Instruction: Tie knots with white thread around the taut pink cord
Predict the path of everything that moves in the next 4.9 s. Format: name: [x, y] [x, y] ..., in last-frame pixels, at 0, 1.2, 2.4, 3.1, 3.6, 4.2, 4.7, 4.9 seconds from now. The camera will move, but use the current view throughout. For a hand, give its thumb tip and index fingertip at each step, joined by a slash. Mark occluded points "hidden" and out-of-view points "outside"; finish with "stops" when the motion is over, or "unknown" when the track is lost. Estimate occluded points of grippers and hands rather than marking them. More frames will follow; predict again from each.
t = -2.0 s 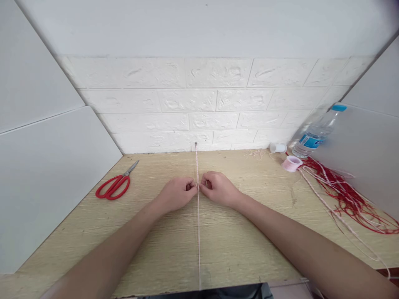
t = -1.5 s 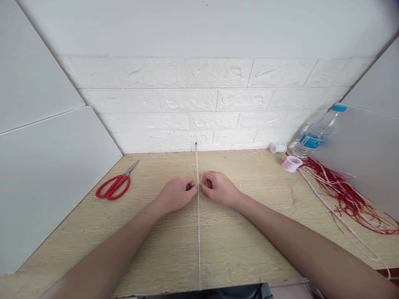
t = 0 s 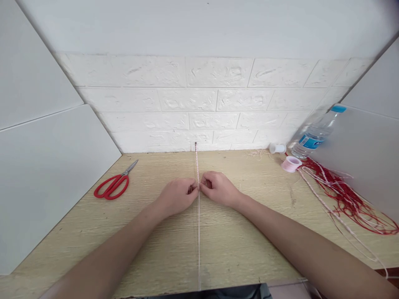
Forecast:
left hand: [198, 189]/[191, 196] [198, 190]/[192, 197] [197, 191]/[191, 196] [197, 190]/[191, 196] [195, 188]/[191, 194] [192, 186]/[188, 192] [189, 185]/[186, 190] [189, 184]/[185, 190]

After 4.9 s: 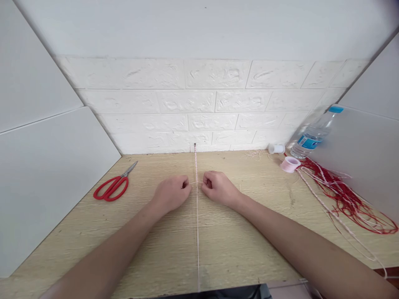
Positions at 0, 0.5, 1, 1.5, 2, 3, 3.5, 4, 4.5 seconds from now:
left hand: [188, 185]/[185, 191] [190, 180]/[190, 180] [195, 176]/[195, 183] [195, 177]/[195, 182] stops
right hand: [206, 185]/[210, 188] [204, 183]/[205, 183] [200, 179]/[198, 183] stops

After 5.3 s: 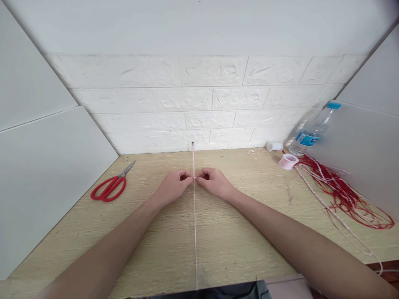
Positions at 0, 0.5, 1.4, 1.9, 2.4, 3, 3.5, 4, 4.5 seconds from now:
thin white thread: [194, 179] [195, 179] [197, 179] [203, 177] [198, 174] [195, 176] stops
right hand: [199, 180]/[197, 182] [199, 180]/[198, 182] [201, 177]/[204, 176] [216, 161]/[214, 162] [206, 169]/[203, 168] [197, 175]/[195, 178] [197, 176]/[196, 180] stops

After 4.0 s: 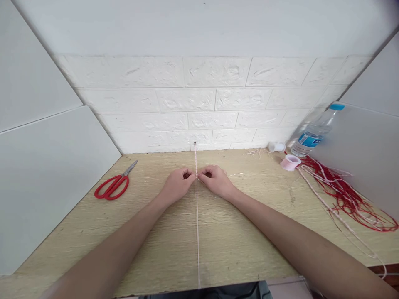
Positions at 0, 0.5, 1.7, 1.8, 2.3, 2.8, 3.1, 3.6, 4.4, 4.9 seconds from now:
thin white thread: [198, 176] [197, 176] [199, 180] [199, 180] [200, 185] [199, 186] [203, 180] [208, 170] [198, 179] [200, 177]
right hand: [201, 175]/[200, 180] [201, 176]/[200, 181] [205, 180]/[204, 183] [204, 180]/[203, 183] [203, 175]/[204, 172] [206, 174]/[203, 171] [213, 168]/[209, 165] [222, 160]/[221, 164] [203, 184]/[202, 180] [207, 180]/[203, 180]

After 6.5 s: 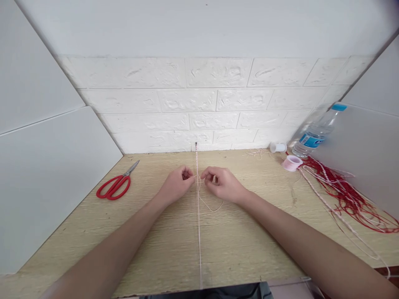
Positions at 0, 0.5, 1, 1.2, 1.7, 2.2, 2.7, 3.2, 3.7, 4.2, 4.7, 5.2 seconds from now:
thin white thread: [202, 195] [201, 190] [200, 189] [200, 189] [201, 186] [200, 184] [200, 184] [199, 181] [196, 181] [197, 181] stops
left hand: [193, 179]/[192, 178] [194, 180]/[195, 184] [196, 178]/[188, 187] [196, 179]/[187, 187] [198, 182]/[193, 189] [200, 186]/[198, 188] [200, 185]/[198, 188] [199, 183]/[198, 187] [195, 175]/[191, 182] [198, 175]/[186, 184] [198, 179]/[188, 186] [200, 176]/[192, 187]
right hand: [209, 184]/[202, 182] [203, 183]/[202, 184] [201, 183]/[206, 189] [202, 184]/[203, 188] [205, 185]/[203, 187] [204, 184]/[203, 185] [202, 183]/[201, 186] [203, 182]/[202, 184] [205, 183]/[203, 185] [207, 184]/[207, 186] stops

